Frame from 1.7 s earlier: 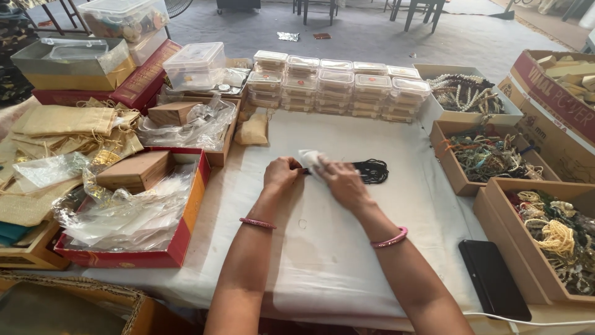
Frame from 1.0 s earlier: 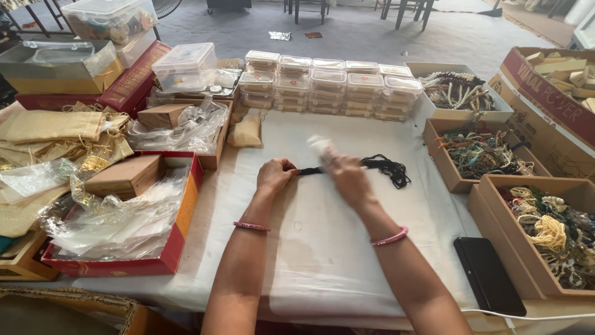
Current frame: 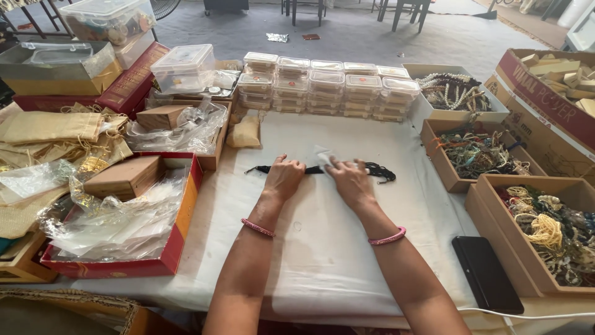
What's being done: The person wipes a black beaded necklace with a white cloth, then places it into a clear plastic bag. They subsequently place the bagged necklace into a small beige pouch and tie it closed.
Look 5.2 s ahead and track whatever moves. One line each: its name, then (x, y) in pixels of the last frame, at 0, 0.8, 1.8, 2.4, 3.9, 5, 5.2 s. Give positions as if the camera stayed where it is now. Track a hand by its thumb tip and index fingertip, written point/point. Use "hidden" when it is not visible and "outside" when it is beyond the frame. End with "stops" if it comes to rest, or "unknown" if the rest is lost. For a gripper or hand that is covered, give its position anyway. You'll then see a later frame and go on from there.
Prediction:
black beaded necklace: (318, 170) (305, 169) (332, 168) (327, 166) (356, 168) (380, 168) (383, 168)
white cloth: (324, 159) (333, 161) (384, 134) (390, 154) (389, 152) (317, 206) (317, 206)
left hand: (296, 170)/(300, 171) (285, 166)/(290, 170) (281, 163)/(268, 161) (272, 169)/(272, 161) (300, 172)/(296, 167) (324, 168)/(331, 171) (336, 168)/(327, 180)
right hand: (338, 172)/(324, 166) (341, 172)/(328, 168) (380, 153)/(375, 137) (387, 161)/(384, 159) (398, 162)/(393, 156) (337, 167)/(332, 158) (335, 169)/(329, 159)

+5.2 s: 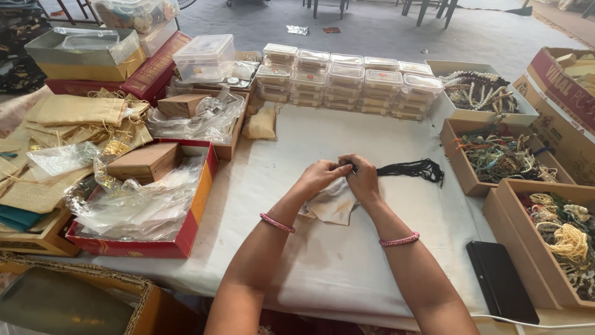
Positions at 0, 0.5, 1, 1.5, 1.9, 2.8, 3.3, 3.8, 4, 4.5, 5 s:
black beaded necklace: (398, 169) (379, 179) (352, 173) (323, 153) (339, 177) (329, 149) (333, 157) (331, 154) (332, 157) (334, 161) (342, 157)
left hand: (349, 166)/(339, 178) (317, 136)/(329, 143) (343, 162)/(335, 185) (327, 164)/(329, 152) (340, 185)/(336, 185) (332, 152)/(335, 156) (326, 158)/(332, 164) (337, 159)/(333, 158) (340, 162)/(332, 159) (337, 156)/(335, 162) (342, 156)/(341, 154)
right hand: (348, 167)/(342, 158) (332, 174)/(335, 169) (350, 169)/(348, 158) (337, 171)/(336, 165) (347, 162)/(347, 155) (329, 171)/(332, 161) (336, 165)/(342, 160) (343, 160)/(340, 157) (344, 159)/(344, 157) (343, 167)/(343, 144) (343, 167)/(344, 148)

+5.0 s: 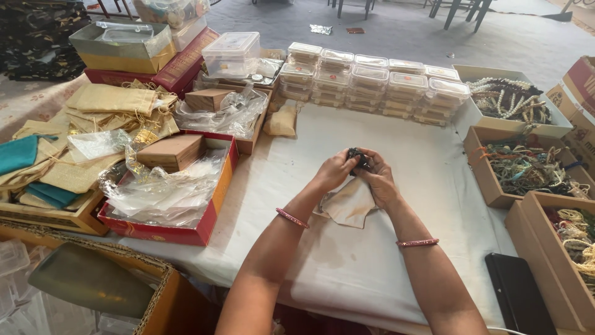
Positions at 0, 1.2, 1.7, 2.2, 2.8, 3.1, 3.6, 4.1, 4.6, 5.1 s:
black beaded necklace: (356, 159) (341, 149) (336, 147) (346, 169) (355, 169) (349, 171) (349, 167) (349, 164) (346, 164) (347, 173)
white cloth: (348, 204) (349, 205) (334, 208) stops
clear plastic bag: hidden hidden hidden hidden hidden hidden hidden hidden (238, 97) (344, 157)
left hand: (356, 158)/(355, 156) (340, 143)/(339, 147) (337, 142)/(333, 144) (342, 169)/(339, 162) (357, 171)/(352, 165) (345, 169)/(346, 160) (355, 169)/(351, 161) (267, 130)/(255, 113) (272, 108)/(265, 108) (334, 151)/(341, 145)
right hand: (356, 169)/(358, 150) (371, 151)/(373, 143) (358, 152)/(342, 158) (368, 159)/(345, 159) (369, 155)/(345, 156) (361, 156)/(347, 154) (357, 156)/(345, 151) (361, 154)/(353, 152) (356, 154)/(350, 151) (363, 148)/(343, 153)

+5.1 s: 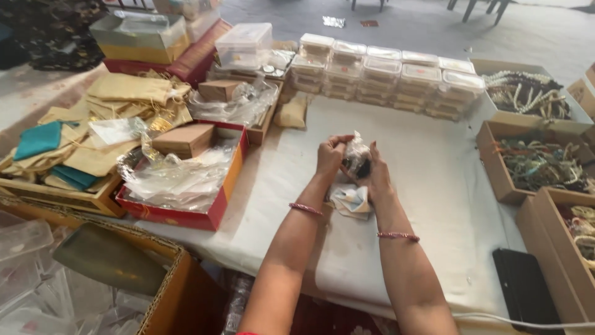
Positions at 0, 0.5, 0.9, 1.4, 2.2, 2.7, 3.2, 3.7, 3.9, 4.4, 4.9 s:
black beaded necklace: (358, 167) (358, 166) (350, 168) (353, 164) (375, 156) (352, 164) (363, 164) (358, 148) (357, 147) (341, 155) (373, 138)
clear plastic bag: (355, 151) (344, 145) (343, 145) (336, 134) (327, 143) (324, 143) (340, 145) (357, 157) (358, 152) (341, 157) (366, 132)
left hand: (345, 144)/(353, 138) (336, 144)/(338, 130) (334, 138)/(338, 127) (330, 140)/(316, 119) (350, 162)/(337, 155) (337, 142)/(335, 143) (351, 155)/(346, 153) (347, 140)/(346, 138) (345, 135)/(343, 134) (330, 133)/(334, 138) (343, 138)/(335, 125)
right hand: (375, 142)/(354, 146) (364, 149)/(361, 147) (355, 150)/(350, 152) (357, 148)/(356, 146) (394, 144)/(381, 144) (352, 157)/(347, 151) (366, 155)/(364, 152) (351, 156)/(352, 145) (354, 149)/(355, 135) (331, 153)/(333, 149) (375, 101)/(380, 105)

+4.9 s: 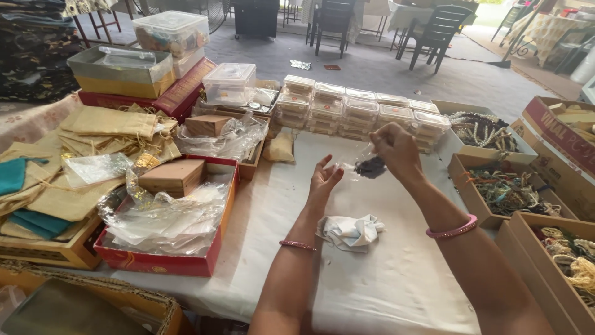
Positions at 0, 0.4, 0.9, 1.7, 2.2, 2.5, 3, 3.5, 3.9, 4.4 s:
black beaded necklace: (371, 167) (355, 171) (323, 171) (336, 188) (340, 181) (336, 179) (339, 187) (350, 201) (351, 200) (332, 179)
white cloth: (351, 232) (351, 232) (335, 230) (443, 200) stops
clear plastic bag: (363, 162) (360, 159) (324, 150) (340, 168) (344, 164) (343, 165) (358, 174) (356, 193) (354, 192) (340, 159)
left hand: (340, 168)/(329, 155) (354, 185)/(351, 162) (323, 162)/(317, 155) (331, 166)/(343, 175) (332, 168)/(337, 161) (345, 177)/(343, 173) (346, 181)/(345, 177) (359, 206)/(358, 196) (361, 207)/(360, 197) (335, 169)/(331, 166)
right hand: (371, 134)/(376, 137) (375, 127)/(379, 131) (342, 237)/(330, 215) (352, 180)/(355, 170) (355, 165)/(360, 164) (366, 162)/(363, 161) (379, 152)/(386, 141) (352, 188)/(357, 170) (358, 180)/(362, 167) (369, 172)/(365, 167)

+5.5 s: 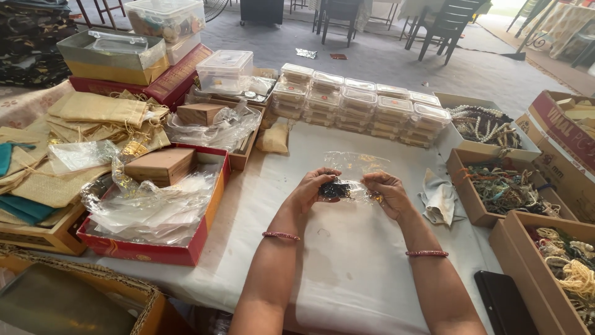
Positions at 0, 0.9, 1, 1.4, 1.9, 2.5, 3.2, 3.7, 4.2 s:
black beaded necklace: (335, 190) (336, 171) (338, 172) (346, 181) (350, 183) (349, 190) (347, 188) (345, 192) (346, 194)
clear plastic bag: (354, 177) (355, 171) (355, 170) (361, 174) (367, 174) (350, 178) stops
left hand: (333, 176)/(339, 174) (322, 173)/(334, 161) (329, 176)/(335, 159) (345, 192)/(344, 171) (345, 178)/(344, 182) (353, 204)/(344, 182) (352, 198)/(347, 186) (346, 185)/(344, 183) (343, 181)/(342, 182)
right hand: (369, 182)/(367, 176) (383, 179)/(378, 167) (380, 176)/(377, 166) (386, 169)/(389, 167) (366, 173)/(364, 169) (357, 175)/(354, 171) (357, 175)/(356, 169) (357, 177)/(350, 179) (354, 179)/(350, 181)

